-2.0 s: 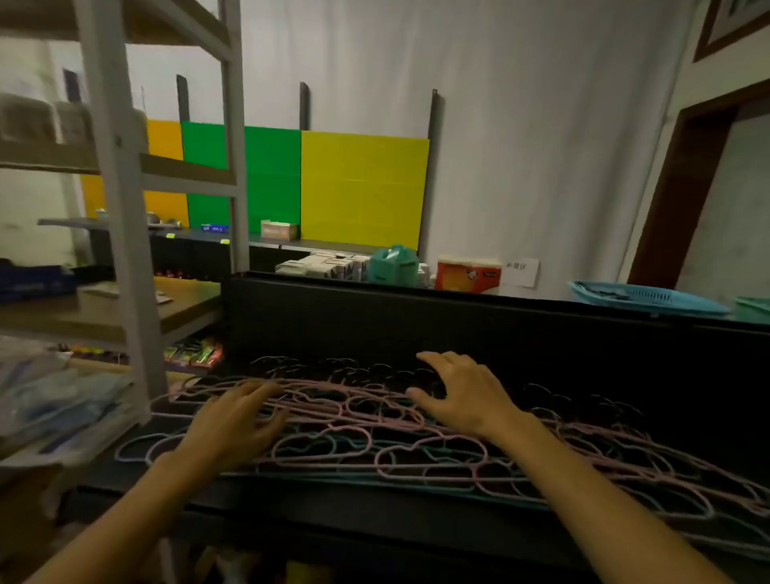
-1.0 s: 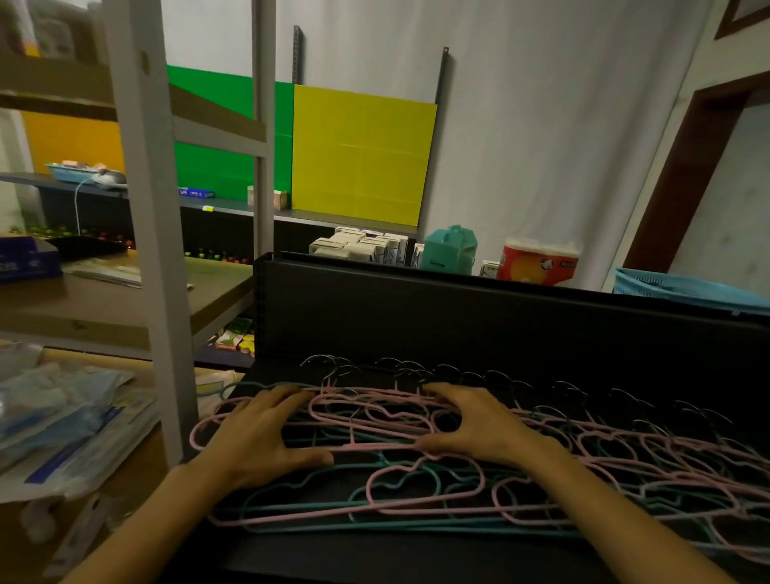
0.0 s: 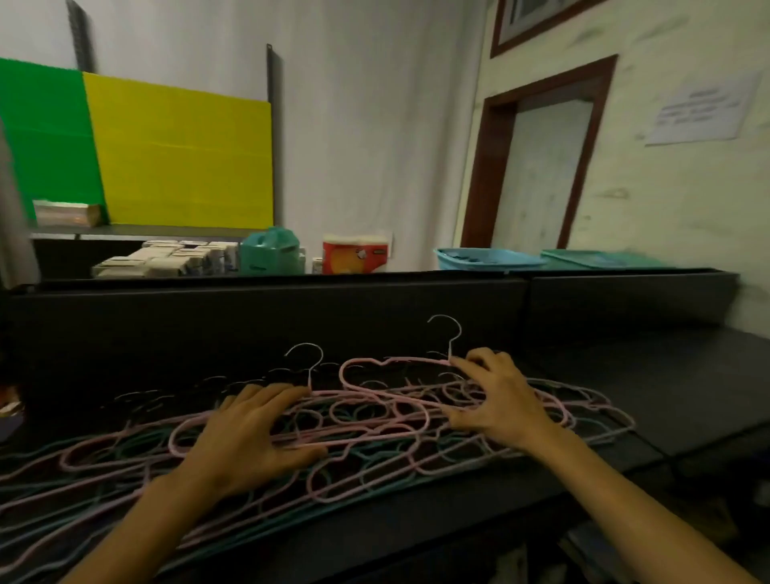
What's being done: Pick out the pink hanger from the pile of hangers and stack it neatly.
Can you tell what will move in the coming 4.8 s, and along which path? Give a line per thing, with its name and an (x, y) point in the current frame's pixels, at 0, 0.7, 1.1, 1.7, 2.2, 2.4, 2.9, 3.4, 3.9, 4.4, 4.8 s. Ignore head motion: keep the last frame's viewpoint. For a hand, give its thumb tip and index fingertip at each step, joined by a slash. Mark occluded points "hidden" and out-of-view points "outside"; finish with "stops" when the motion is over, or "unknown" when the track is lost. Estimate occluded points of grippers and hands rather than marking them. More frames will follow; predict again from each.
pink hanger: (301, 425) (589, 425) (644, 400) (640, 372) (651, 366) (649, 367) (640, 366) (642, 367) (639, 369) (637, 370) (633, 364)
pink hanger: (455, 389) (726, 407) outside (735, 361) (711, 358) (686, 362) (650, 366) (643, 366) (640, 367) (637, 368) (633, 362)
left hand: (324, 448)/(314, 381) (638, 448)/(599, 396) (692, 418)/(658, 378) (675, 378)/(653, 355) (694, 365)/(647, 345) (676, 364)/(618, 336) (658, 365)/(614, 337) (657, 364)/(618, 343) (655, 366)/(621, 345) (654, 366)/(622, 347) (686, 364)/(627, 340)
right hand: (438, 414)/(448, 351) (744, 423)/(717, 374) outside/(765, 365) (740, 364)/(734, 337) (722, 362)/(713, 333) (701, 366)/(689, 337) (677, 367)/(653, 344) (705, 364)/(682, 352) (697, 365)/(677, 353) (686, 368)/(681, 348) (709, 364)/(683, 344)

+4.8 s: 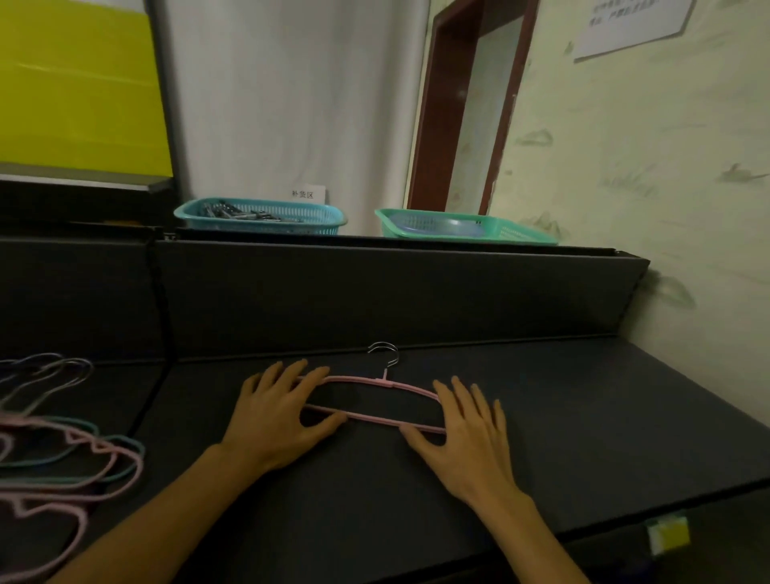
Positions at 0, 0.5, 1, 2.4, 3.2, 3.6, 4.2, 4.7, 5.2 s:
left hand: (346, 422)/(329, 359) (18, 485)/(35, 407) unknown
right hand: (406, 425)/(436, 373) (93, 450)/(172, 352) outside outside outside outside unknown

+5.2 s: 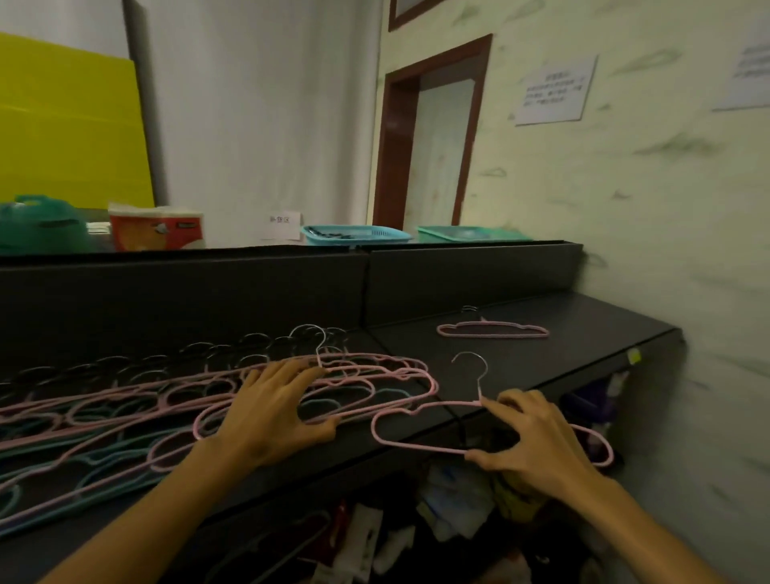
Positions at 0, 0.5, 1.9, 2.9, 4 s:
pink hanger: (316, 399) (432, 352) (484, 333) stops
pink hanger: (486, 431) (580, 377) (594, 317) (526, 325) (488, 331)
left hand: (339, 421)/(328, 360) (459, 361)/(444, 324) (514, 332)/(498, 313) (495, 329)/(465, 304) (483, 332)/(466, 321)
right hand: (469, 449)/(480, 402) (565, 382)/(573, 353) (588, 312)/(592, 307) (533, 323)/(522, 310) (527, 334)/(519, 322)

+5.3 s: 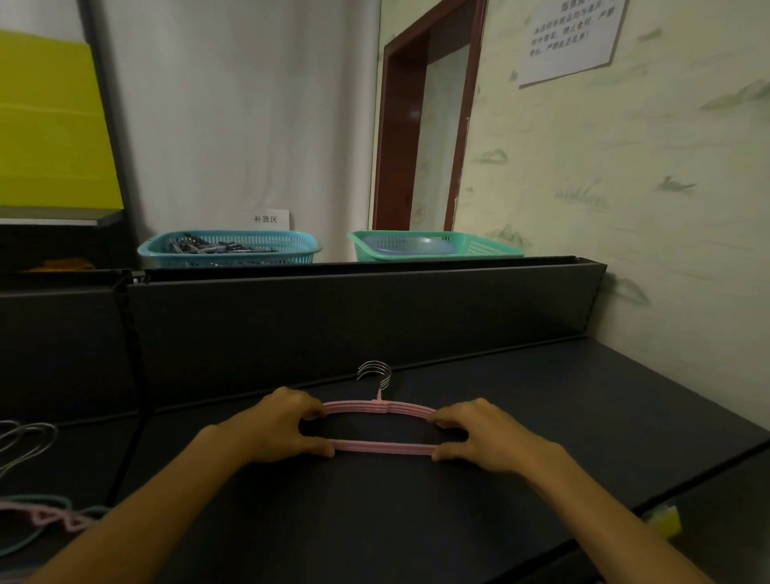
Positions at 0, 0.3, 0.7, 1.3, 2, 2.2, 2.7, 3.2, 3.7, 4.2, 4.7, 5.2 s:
pink hanger: hidden hidden hidden outside outside outside outside outside outside outside outside (278, 465)
pink hanger: hidden hidden hidden (157, 489) (157, 489) (170, 502) (125, 504) (270, 567) (325, 570) (340, 505) (452, 509) (520, 459)
left hand: (336, 445)/(334, 404) (317, 446)/(315, 398) (98, 532)/(102, 452) unknown
right hand: (429, 451)/(423, 408) (413, 434)/(411, 382) (218, 460)/(230, 383) outside outside outside outside unknown

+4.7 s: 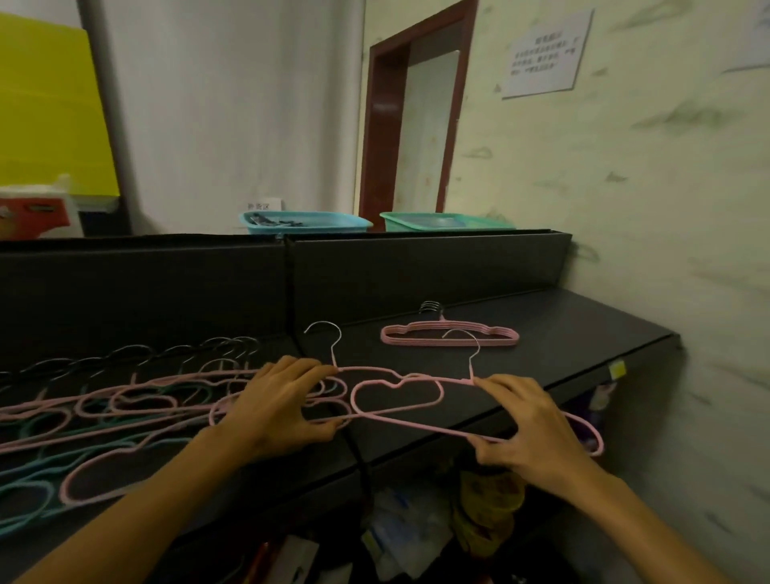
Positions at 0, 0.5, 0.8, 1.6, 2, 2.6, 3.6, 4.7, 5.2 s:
pink hanger: (328, 395) (416, 343) (434, 332) (448, 330) stops
pink hanger: (474, 412) (516, 371) (520, 360) (494, 352) (456, 351) (429, 351) (435, 346) (439, 340) (444, 333)
left hand: (343, 424)/(341, 361) (430, 359)/(428, 320) (447, 343)/(442, 311) (462, 338)/(451, 308) (444, 337)/(422, 306) (432, 340)/(426, 315) (426, 342)/(416, 320) (422, 347)/(412, 325) (428, 343)/(421, 319)
right hand: (471, 441)/(470, 372) (508, 361)/(515, 321) (514, 339)/(517, 309) (516, 335)/(513, 299) (483, 337)/(477, 304) (458, 339)/(449, 310) (484, 341)/(477, 320) stops

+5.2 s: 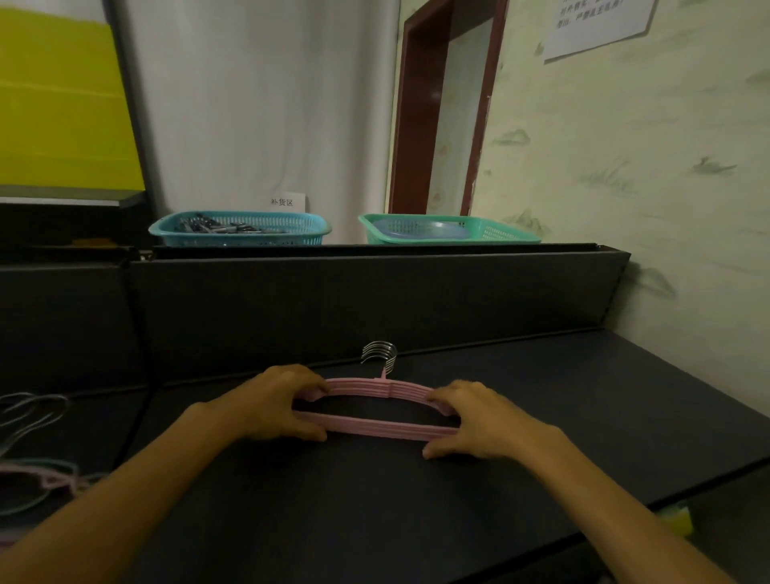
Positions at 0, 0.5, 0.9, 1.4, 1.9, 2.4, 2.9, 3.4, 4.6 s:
pink hanger: hidden outside outside outside outside outside outside outside (467, 410)
pink hanger: hidden hidden hidden hidden outside outside outside outside (281, 413)
left hand: (327, 429)/(336, 381) (181, 487)/(188, 413) outside outside outside outside outside outside (304, 438)/(318, 364)
right hand: (421, 446)/(422, 387) (271, 442)/(279, 369) (7, 518)/(58, 414) outside outside outside outside outside/(4, 560) (447, 458)/(456, 365)

